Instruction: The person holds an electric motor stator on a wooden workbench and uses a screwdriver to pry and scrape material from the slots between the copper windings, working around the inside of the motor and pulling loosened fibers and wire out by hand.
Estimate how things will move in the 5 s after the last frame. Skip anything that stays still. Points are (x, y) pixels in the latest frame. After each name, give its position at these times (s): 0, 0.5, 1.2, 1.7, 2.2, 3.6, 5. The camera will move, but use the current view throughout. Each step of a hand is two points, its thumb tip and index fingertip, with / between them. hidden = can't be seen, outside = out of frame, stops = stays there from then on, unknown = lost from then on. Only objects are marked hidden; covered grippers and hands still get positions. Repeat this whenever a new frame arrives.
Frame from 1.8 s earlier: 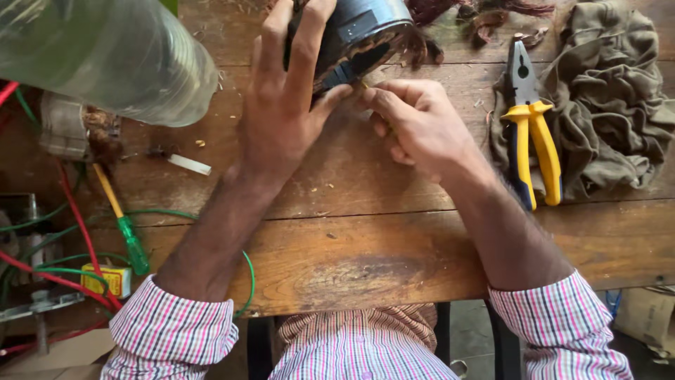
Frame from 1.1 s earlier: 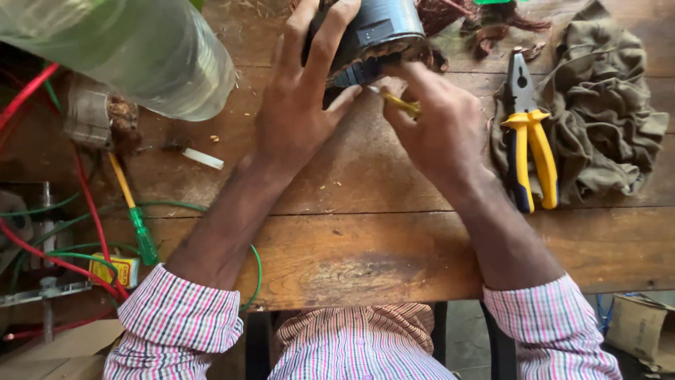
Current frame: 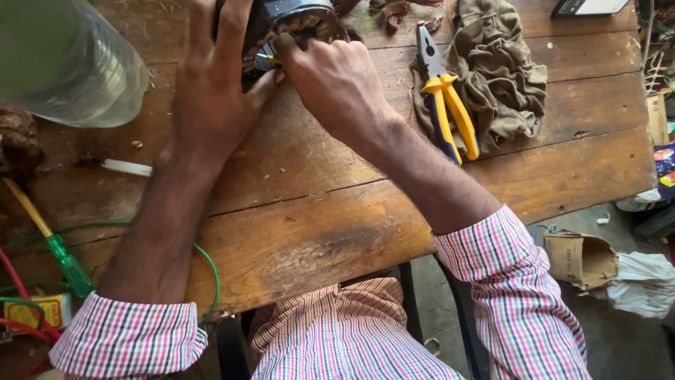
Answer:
dark cylindrical motor stator: (287, 23) (296, 17) (287, 4) (292, 1) outside (283, 5) (285, 8)
small yellow-handled screwdriver: (273, 58) hidden hidden (281, 39) (317, 53) (331, 107) (308, 72)
left hand: (276, 79)/outside (294, 77)/outside (288, 67)/outside (283, 67)/outside (286, 64)/outside (316, 78)/(285, 42) (297, 79)/(280, 45)
right hand: (296, 63)/(287, 40) (298, 43)/(298, 20) (282, 37)/(277, 33) (276, 34)/(288, 30) (301, 51)/(321, 45) (301, 78)/(286, 37) (313, 97)/(306, 76)

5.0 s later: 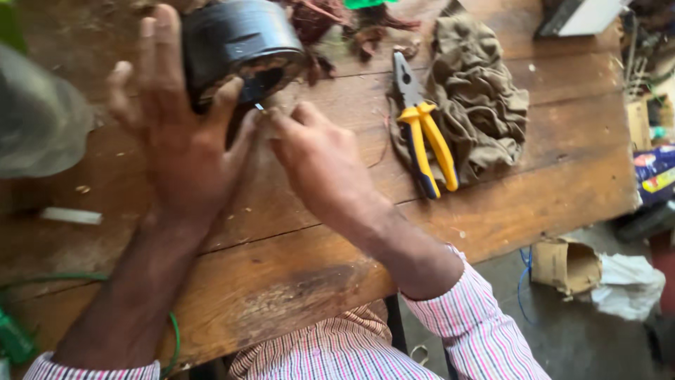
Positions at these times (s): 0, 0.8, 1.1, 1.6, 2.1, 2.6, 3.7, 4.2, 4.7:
small yellow-handled screwdriver: (268, 116) (260, 105) (269, 122) (261, 106) (255, 106) (285, 124) (287, 118) (287, 116) (281, 114)
left hand: (258, 122)/(238, 89) (249, 118)/(229, 92) (241, 114)/(229, 91) (228, 118)/(219, 94) (235, 115)/(223, 87) (239, 108)/(224, 87) (243, 108)/(226, 80) (244, 104)/(227, 83) (244, 98)/(243, 84)
right hand: (273, 141)/(266, 120) (292, 148)/(267, 106) (283, 157)/(265, 102) (281, 116)/(261, 105) (258, 115)/(243, 122) (268, 120)/(269, 110) (274, 119)/(276, 110) (273, 112)/(273, 103) (264, 107)/(266, 95)

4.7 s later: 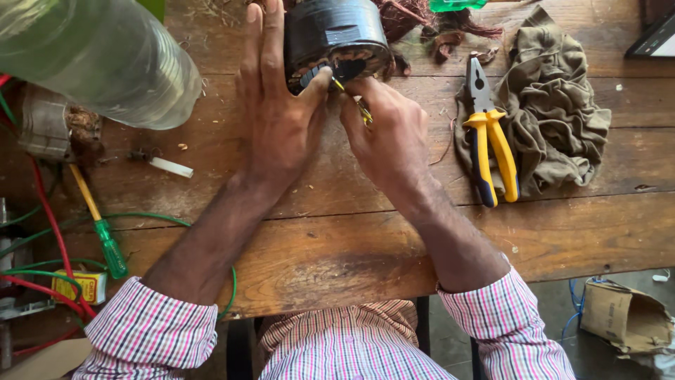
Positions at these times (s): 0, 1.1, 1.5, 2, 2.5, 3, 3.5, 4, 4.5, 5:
dark cylindrical motor stator: (335, 42) (330, 45) (325, 47) (322, 46) (321, 45) (321, 44) (324, 43) (331, 42) stops
small yellow-handled screwdriver: (359, 107) (352, 97) (356, 102) (343, 92) (343, 90) (349, 98) (357, 98) (365, 102) (356, 104) (371, 96)
left hand: (328, 89)/(328, 77) (331, 107)/(331, 80) (332, 113)/(330, 88) (328, 113)/(327, 89) (325, 112)/(326, 86) (321, 109)/(328, 80) (335, 118)/(320, 65) (340, 105)/(320, 73) (335, 110)/(332, 75) (322, 107)/(318, 79)
right hand: (344, 99)/(348, 88) (349, 101)/(352, 92) (350, 108)/(356, 93) (342, 105)/(348, 104) (343, 103)/(348, 99) (342, 97)/(346, 92) (346, 99)/(350, 91) (351, 100)/(354, 90) (346, 101)/(346, 98) (355, 86)/(359, 78)

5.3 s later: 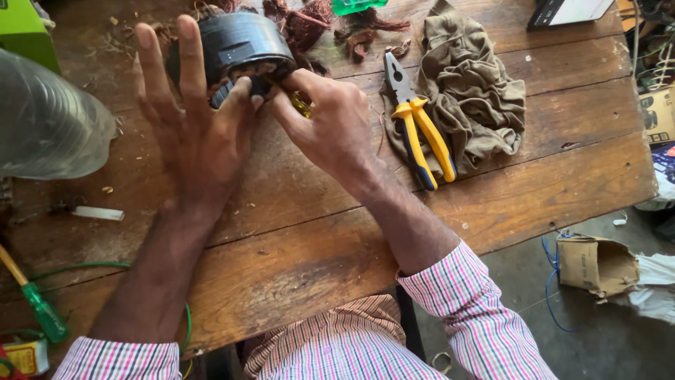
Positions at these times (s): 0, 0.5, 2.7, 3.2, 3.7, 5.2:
dark cylindrical motor stator: (238, 58) (242, 51) hidden hidden (237, 73) (240, 79)
small yellow-handled screwdriver: (298, 102) (300, 104) (315, 96) (318, 104) (292, 108) (304, 73)
right hand: (274, 94)/(277, 75) (274, 91)/(275, 77) (283, 77)/(297, 81) (278, 81)/(297, 82) (261, 96)/(281, 93) (271, 81)/(274, 85)

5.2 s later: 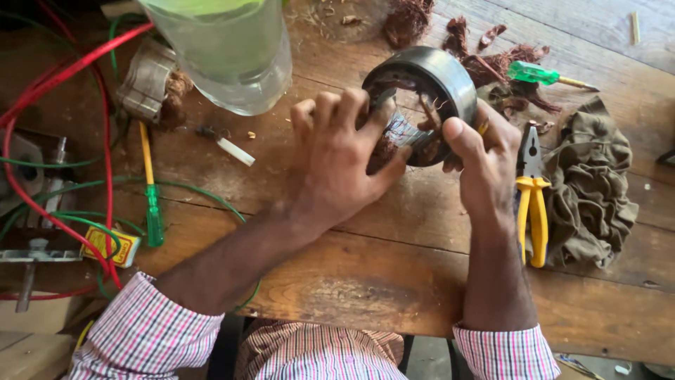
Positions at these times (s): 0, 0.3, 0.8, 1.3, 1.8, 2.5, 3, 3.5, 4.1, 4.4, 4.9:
dark cylindrical motor stator: (420, 106) (423, 109) (424, 110) (422, 116) (402, 123) (402, 118) (426, 106) (411, 108) stops
small yellow-handled screwdriver: (482, 127) (486, 119) (487, 136) (481, 140) (459, 157) (448, 152) (441, 149) (403, 160) (403, 157) (404, 158) (417, 171)
left hand: (407, 156)/(385, 105) (404, 155)/(396, 132) (397, 149)/(394, 136) (373, 113)/(352, 126) (359, 145)/(346, 136) (412, 162)/(389, 54) (398, 146)/(430, 97) (384, 154)/(402, 93) (377, 150)/(391, 95) (375, 152)/(389, 93) (379, 150)/(393, 89)
right hand: (455, 122)/(439, 121) (461, 126)/(453, 98) (468, 106)/(447, 110) (457, 119)/(443, 125) (416, 136)/(417, 129) (491, 137)/(447, 131) (445, 153)/(441, 154) (414, 167)/(411, 162) (410, 164)/(414, 160) stops

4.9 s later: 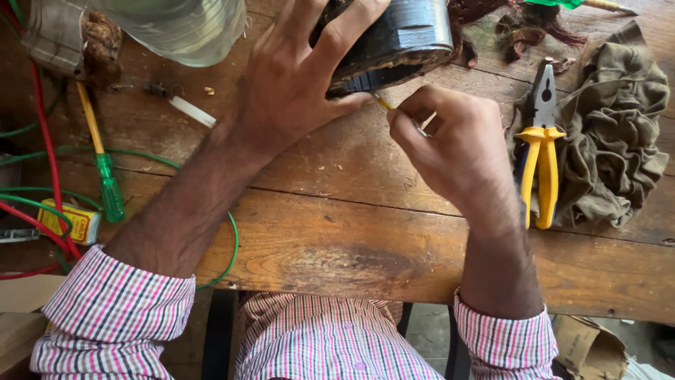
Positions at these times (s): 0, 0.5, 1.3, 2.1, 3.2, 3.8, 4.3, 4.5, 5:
small yellow-handled screwdriver: (406, 120) (403, 130) (387, 114) (398, 124) (391, 129) hidden hidden hidden hidden
left hand: (361, 98)/(365, 10) (364, 99)/(364, 9) (369, 97)/(368, 7) (364, 90)/outside (363, 88)/outside (361, 83)/outside (366, 83)/outside (370, 84)/outside (368, 85)/outside
right hand: (394, 113)/(399, 112) (388, 120)/(402, 123) (383, 121)/(393, 124) (381, 110)/(392, 118) (389, 91)/(373, 106) (375, 101)/(371, 70) (381, 95)/(361, 67) (378, 90)/(375, 82) (377, 73)/(373, 62)

